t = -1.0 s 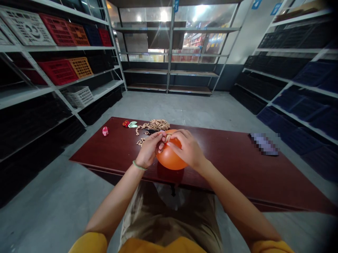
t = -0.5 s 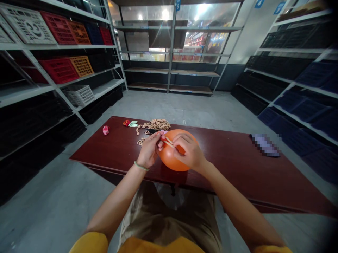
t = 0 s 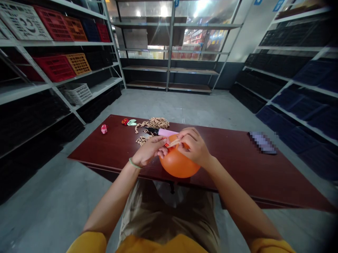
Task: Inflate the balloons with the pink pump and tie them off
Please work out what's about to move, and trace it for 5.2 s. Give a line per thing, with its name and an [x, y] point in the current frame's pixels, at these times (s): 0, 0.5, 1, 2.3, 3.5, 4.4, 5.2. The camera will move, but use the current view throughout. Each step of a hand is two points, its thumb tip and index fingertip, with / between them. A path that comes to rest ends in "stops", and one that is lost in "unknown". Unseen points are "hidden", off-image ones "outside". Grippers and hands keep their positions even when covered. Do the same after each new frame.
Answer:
orange balloon: [179, 158] [176, 156] [178, 157] [178, 146] [165, 140] [176, 155] [173, 149]
short beige rope piece: [174, 143] [172, 138] [170, 137] [167, 142] [164, 139] [167, 147] [168, 144]
left hand: [169, 139]/[169, 144] [165, 137]/[166, 137] [165, 137]/[168, 135] [166, 140]/[163, 139] [166, 141]/[165, 141] [170, 143]/[166, 142] [163, 136]/[161, 136]
right hand: [182, 143]/[182, 147] [182, 139]/[181, 140] [178, 133]/[176, 134] [173, 144]/[172, 144] [169, 141]/[170, 143] [173, 142]/[169, 146] [175, 148]/[174, 152]

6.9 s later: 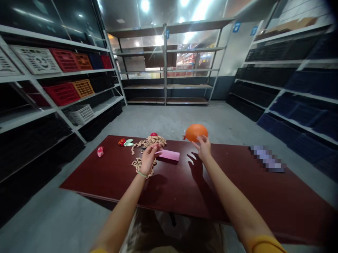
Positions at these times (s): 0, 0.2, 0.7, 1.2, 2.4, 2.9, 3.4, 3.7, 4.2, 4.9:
pale green balloon: [128, 143] [128, 143] [128, 143] [126, 144] [163, 164] [161, 164] [150, 164] [138, 165] [138, 161] [141, 162]
pink hand pump: [167, 155] [167, 155] [167, 155] [167, 155] [167, 155] [167, 155] [162, 155] [160, 154] [178, 179] [178, 189]
left hand: [156, 147]/[158, 144] [145, 148]/[147, 147] [113, 157]/[117, 157] [115, 157]/[119, 157] [170, 168]/[171, 165] [168, 168]/[168, 167] [158, 165]/[156, 162] [149, 167]/[145, 162] [141, 161]/[141, 158] [146, 162]/[147, 160]
right hand: [198, 136]/[204, 135] [179, 138]/[180, 138] [131, 147]/[129, 145] [130, 144]/[127, 144] [174, 172]/[174, 171] [173, 173]/[173, 171] [171, 160]/[169, 152] [166, 160]/[162, 149] [183, 188]/[179, 171] [184, 199]/[178, 182]

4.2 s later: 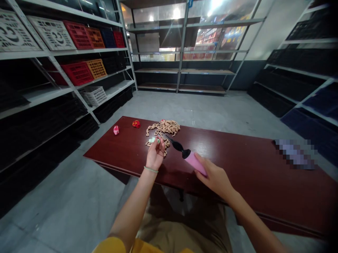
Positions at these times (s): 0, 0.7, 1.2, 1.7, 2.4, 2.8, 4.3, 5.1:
pale green balloon: [153, 140] [157, 141] [159, 142] [152, 142] [146, 123] [144, 127] [147, 133] [146, 132]
pink hand pump: [194, 161] [191, 169] [186, 167] [178, 166] [181, 167] [181, 169] [176, 167] [185, 172]
left hand: [157, 140]/[157, 137] [163, 141]/[163, 140] [164, 142]/[165, 141] [157, 137]/[160, 140] [155, 133]/[158, 137] [151, 133]/[154, 137] [155, 141]/[157, 144] [156, 140]/[158, 144]
right hand: [198, 169]/[195, 154] [197, 178]/[193, 163] [191, 176]/[187, 160] [184, 176]/[182, 160] [184, 175]/[184, 161] [184, 180]/[183, 164] [181, 176]/[180, 161] [191, 180]/[189, 165]

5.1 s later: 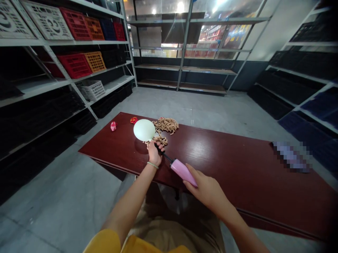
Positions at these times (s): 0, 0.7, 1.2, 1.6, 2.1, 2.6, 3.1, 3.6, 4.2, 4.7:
pale green balloon: [144, 130] [147, 130] [146, 131] [152, 124] [146, 124] stops
pink hand pump: [182, 171] [183, 175] [174, 165] [193, 175] [170, 157] [180, 166] [179, 167] [174, 160] [186, 175] [168, 156]
left hand: [154, 138]/[155, 142] [156, 139]/[157, 142] [156, 137]/[158, 141] [160, 132]/[161, 136] [155, 133]/[156, 136] unknown
right hand: [187, 180]/[186, 164] [188, 186]/[187, 169] [177, 175]/[180, 159] [198, 185]/[199, 168] [176, 166]/[177, 153] [185, 174]/[185, 161] [184, 176]/[184, 161] [177, 168]/[178, 157] [190, 185]/[189, 169] [171, 166]/[174, 155]

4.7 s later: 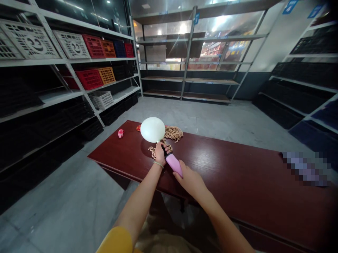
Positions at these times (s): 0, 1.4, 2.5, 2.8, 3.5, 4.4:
pale green balloon: [153, 130] [153, 130] [152, 129] [152, 129] [150, 108] [148, 127]
pink hand pump: [174, 164] [190, 183] [188, 181] [177, 167] [194, 169] [174, 140]
left hand: [162, 140]/[163, 145] [162, 141]/[163, 145] [161, 141]/[163, 145] [161, 141]/[163, 145] [153, 128]/[156, 133] [145, 144]/[147, 149]
right hand: [176, 173]/[180, 162] [195, 194]/[193, 178] [193, 191]/[193, 175] [179, 176]/[181, 165] [196, 178]/[196, 162] [181, 147]/[180, 137]

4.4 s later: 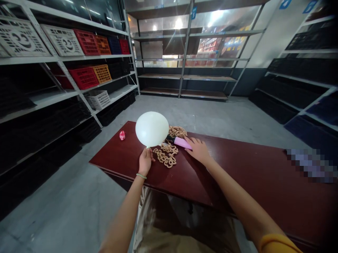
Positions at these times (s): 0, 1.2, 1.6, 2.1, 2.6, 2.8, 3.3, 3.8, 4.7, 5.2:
pale green balloon: [152, 129] [146, 132] [173, 132] [198, 154] [200, 180] [202, 187] [184, 205] [176, 203] [211, 185] [220, 195]
pink hand pump: [181, 143] [190, 150] stops
left hand: [150, 147]/[152, 152] [150, 148]/[152, 153] [165, 151]/[163, 158] [179, 155]/[174, 163] [174, 148]/[176, 151] [182, 156]/[182, 148] [170, 155]/[171, 159] [163, 160]/[164, 164] [205, 146]/[204, 150] [211, 147]/[210, 151]
right hand: [187, 148]/[185, 137] [172, 157]/[171, 155] [174, 152]/[164, 142] [181, 158]/[177, 155] [184, 155]/[187, 160] [186, 156]/[186, 163] [176, 158]/[172, 165] unknown

